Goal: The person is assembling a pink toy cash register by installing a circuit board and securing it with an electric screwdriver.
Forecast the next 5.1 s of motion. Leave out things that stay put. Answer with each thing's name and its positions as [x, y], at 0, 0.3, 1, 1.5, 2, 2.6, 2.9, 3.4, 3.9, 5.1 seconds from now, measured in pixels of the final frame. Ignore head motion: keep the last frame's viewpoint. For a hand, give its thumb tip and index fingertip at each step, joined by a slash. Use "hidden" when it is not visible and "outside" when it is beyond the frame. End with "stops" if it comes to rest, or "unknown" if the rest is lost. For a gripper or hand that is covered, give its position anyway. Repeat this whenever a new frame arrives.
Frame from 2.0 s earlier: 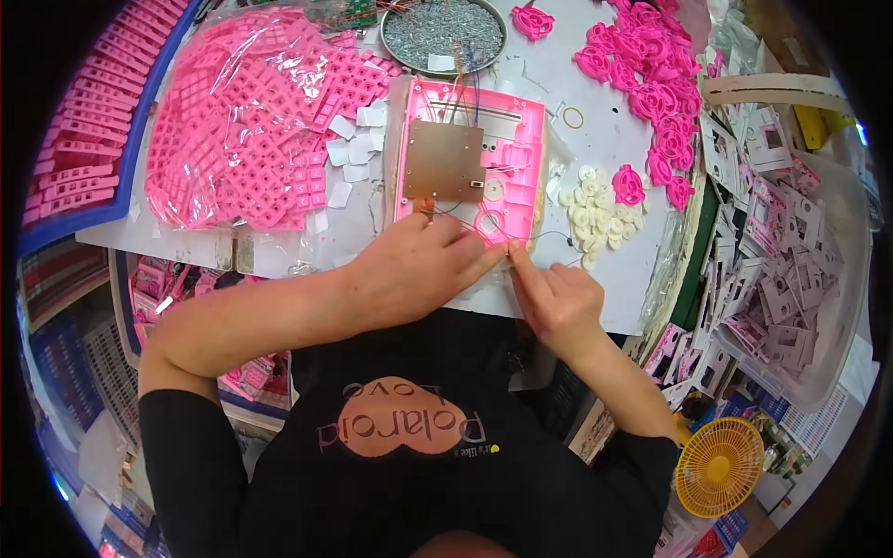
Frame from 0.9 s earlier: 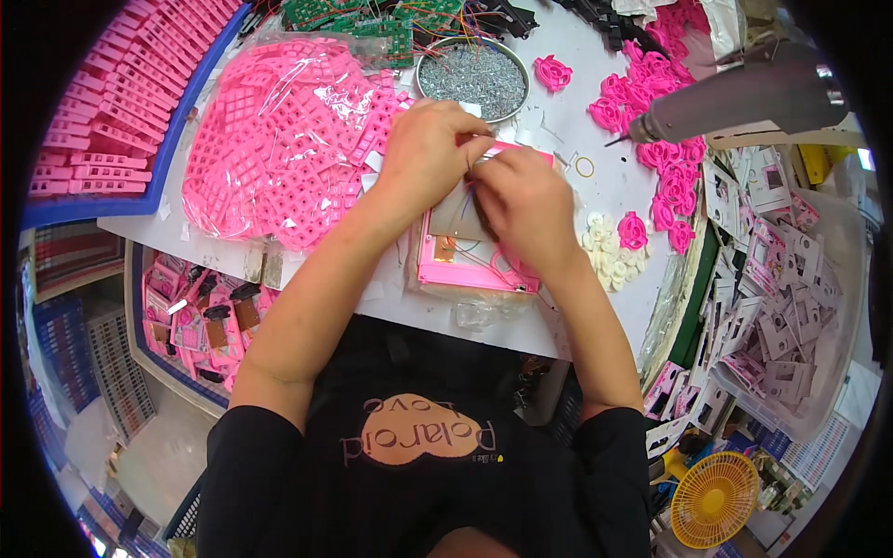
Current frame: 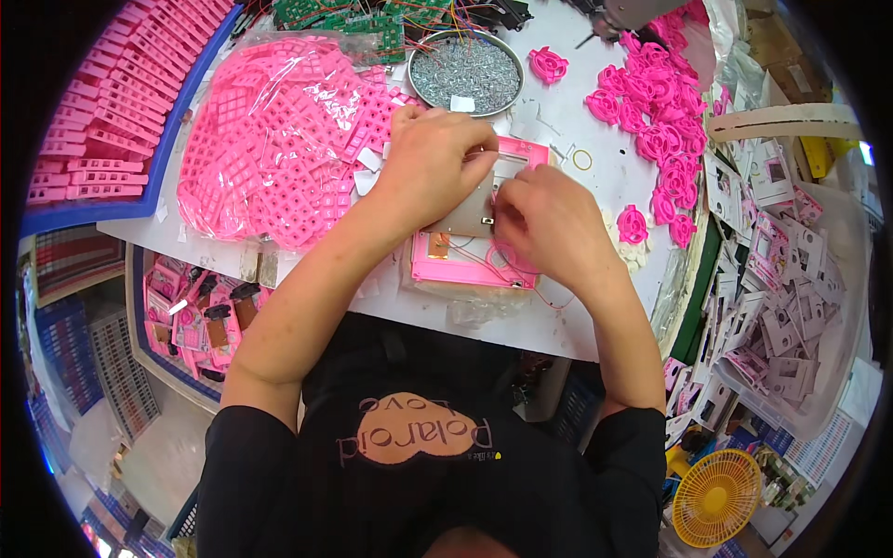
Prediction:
left hand: [489, 155]/[483, 154] [490, 173]/[485, 169] [489, 167]/[487, 156] [498, 165]/[492, 153] [476, 174]/[478, 164] [468, 170]/[479, 166] [486, 179]/[484, 174] [472, 173]/[485, 164] [484, 174]/[484, 173] [432, 122]/[413, 118]
right hand: [507, 207]/[512, 205] [509, 219]/[514, 213] [517, 199]/[520, 192] [512, 182]/[514, 175] [516, 221]/[511, 203] [510, 211]/[503, 192] [508, 211]/[503, 194] [511, 215]/[497, 194] [513, 231]/[507, 203] [510, 229]/[502, 205]

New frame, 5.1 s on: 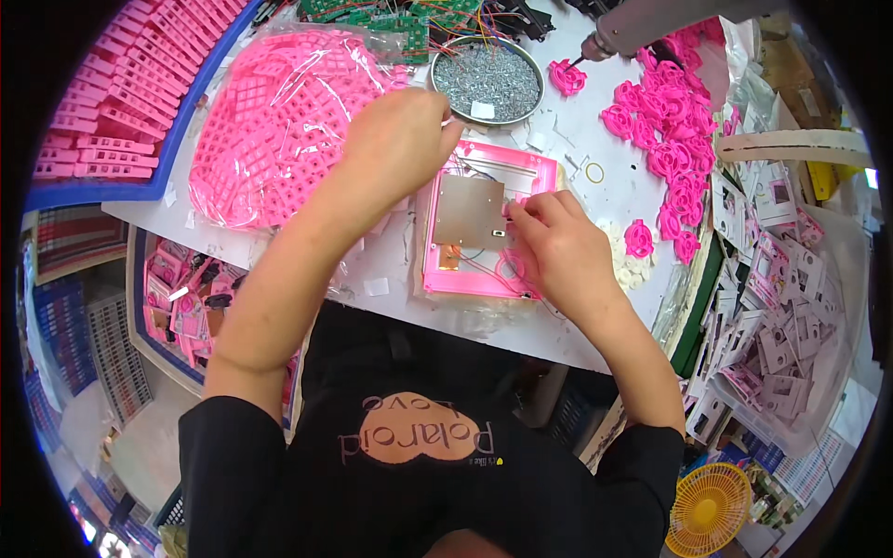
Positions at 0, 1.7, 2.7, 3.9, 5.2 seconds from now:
black plastic feeder mechanism: hidden hidden hidden [511, 214] [493, 223]
left hand: [453, 127]/[434, 122] [494, 200]/[495, 189] [480, 195]/[480, 184] [468, 189]/[470, 177] [468, 196]/[471, 186]
right hand: [523, 238]/[516, 214] [521, 221]/[519, 182] [602, 193]/[600, 172] [515, 224]/[529, 179] [508, 246]/[502, 197]

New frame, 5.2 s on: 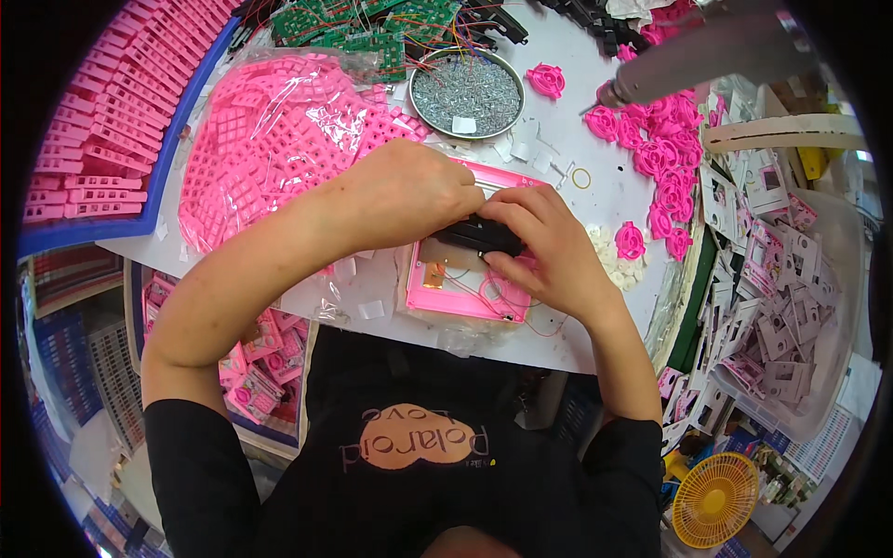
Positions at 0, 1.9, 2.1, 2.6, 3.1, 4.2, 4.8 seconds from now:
gray electric screwdriver: [705, 59] [705, 59] [705, 59] [705, 59] [750, 118] [700, 317] [675, 262]
left hand: [453, 214]/[456, 203] [469, 214]/[463, 204] [469, 216]/[458, 206] [473, 211]/[465, 200] [481, 111]/[477, 104] [479, 278]/[478, 264] [464, 264]/[465, 221]
right hand: [497, 260]/[487, 213] [499, 258]/[490, 222] [498, 261]/[490, 223] [506, 261]/[499, 217] [704, 106]/[683, 60] [589, 354]/[624, 276] [526, 230]/[550, 177]

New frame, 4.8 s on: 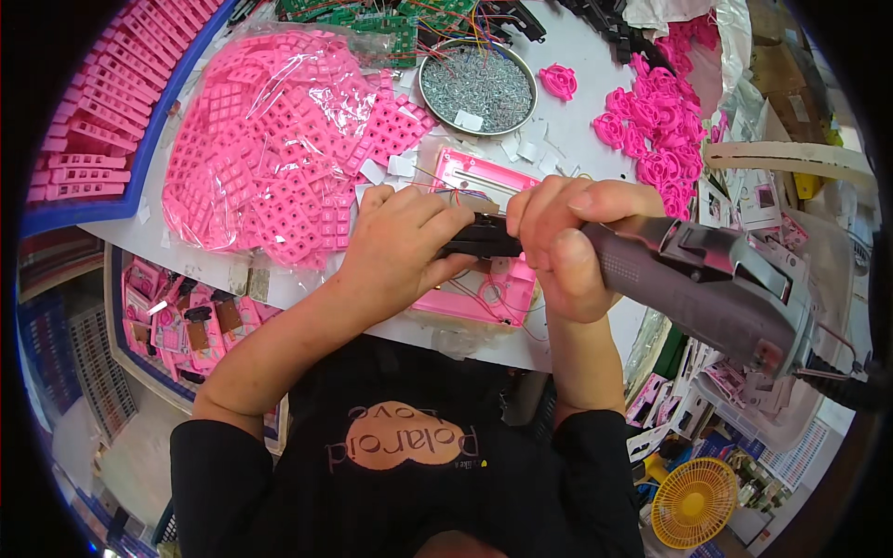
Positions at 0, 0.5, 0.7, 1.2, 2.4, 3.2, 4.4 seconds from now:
pink toy panel with circuit board and wires: [479, 262] [479, 262] [479, 262] [479, 262] [479, 262] [479, 262] [494, 248]
black plastic feeder mechanism: [483, 237] [467, 242] [466, 242] [510, 194] [501, 183] [501, 183] [524, 191]
gray electric screwdriver: [684, 282] [652, 307] [648, 292] [707, 70] [707, 70] [734, 306] [667, 141]
left hand: [463, 264]/[469, 221] [465, 263]/[474, 221] [463, 265]/[472, 224] [479, 254]/[454, 166] [475, 96]/[464, 82] [505, 262]/[517, 247] [502, 190]/[515, 173]
right hand: [553, 244]/[582, 190] [493, 244]/[522, 221] [478, 254]/[500, 203] [522, 221]/[526, 186] [617, 184]/[613, 95] [677, 309]/[710, 162] [550, 142]/[562, 114]

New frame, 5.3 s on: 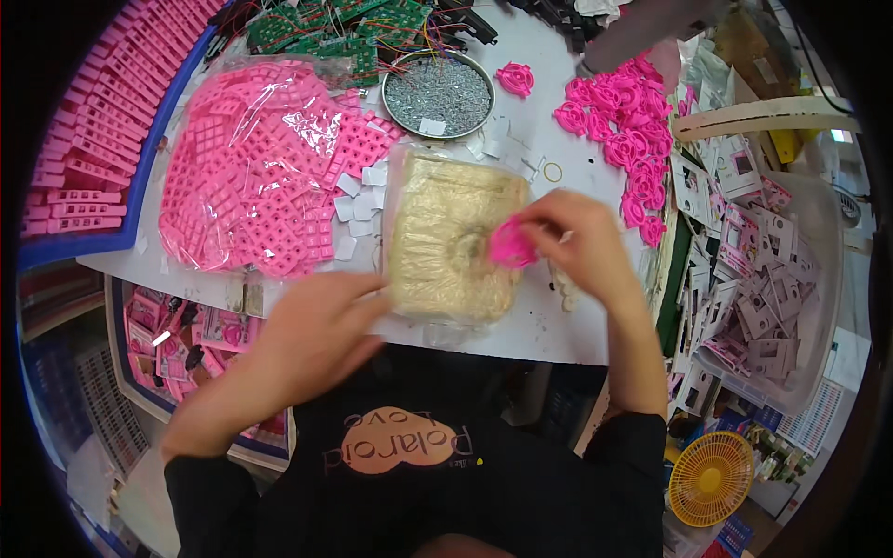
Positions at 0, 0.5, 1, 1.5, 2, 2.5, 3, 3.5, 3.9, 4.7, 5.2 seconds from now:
dark pink plastic knob: [512, 244] [469, 258] [471, 261] [467, 262] [485, 251] stops
pink toy panel with keypad holes: hidden hidden hidden hidden [74, 134] [448, 236] [467, 190] [415, 209] [431, 216] [434, 220] [421, 225]
Hello Kitty printed face card: hidden hidden hidden hidden hidden [708, 195] [457, 268] [400, 222] [393, 223] [400, 234] [392, 237]
left hand: [364, 350]/[383, 295] [380, 238]/[392, 196] unknown
right hand: [537, 224]/[535, 214] [496, 242]/[497, 235] [499, 236]/[502, 233] [487, 239]/[490, 233] [508, 240]/[514, 218] [704, 218]/[707, 209] [519, 267]/[513, 252] [453, 265]/[471, 196] [442, 283]/[462, 210] [424, 300]/[464, 213] [428, 308]/[452, 213]

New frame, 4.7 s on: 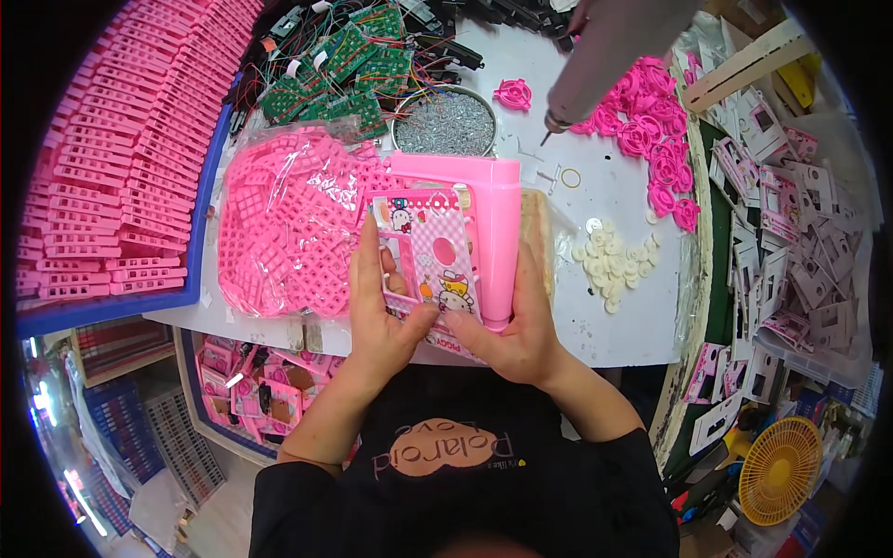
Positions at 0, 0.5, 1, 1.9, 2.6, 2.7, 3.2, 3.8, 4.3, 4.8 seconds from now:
pink toy panel with keypad holes: [449, 248] [440, 255] [420, 270] [464, 254] [482, 256] [491, 265] [483, 256] stops
Hello Kitty printed face card: [426, 265] [420, 269] [416, 284] [464, 269] [482, 220] stops
small white plastic cam: hidden hidden hidden hidden hidden hidden hidden [554, 236] [498, 308] [507, 271]
left hand: [436, 303]/[364, 218] [440, 310]/[355, 223] [347, 248]/[366, 239] [376, 222]/[388, 223] [406, 313]/[439, 287] [423, 314]/[458, 285] [468, 323]/[483, 289] [493, 312]/[492, 294] [498, 320]/[486, 327] [460, 319]/[458, 301]
right hand: [447, 320]/[472, 237] [455, 328]/[463, 239] [473, 347]/[464, 258] [506, 334]/[497, 266] [527, 263]/[507, 212] [539, 265]/[516, 216] [610, 218]/[609, 204] [555, 249]/[559, 238] [507, 311]/[509, 294] [514, 267]/[520, 261]

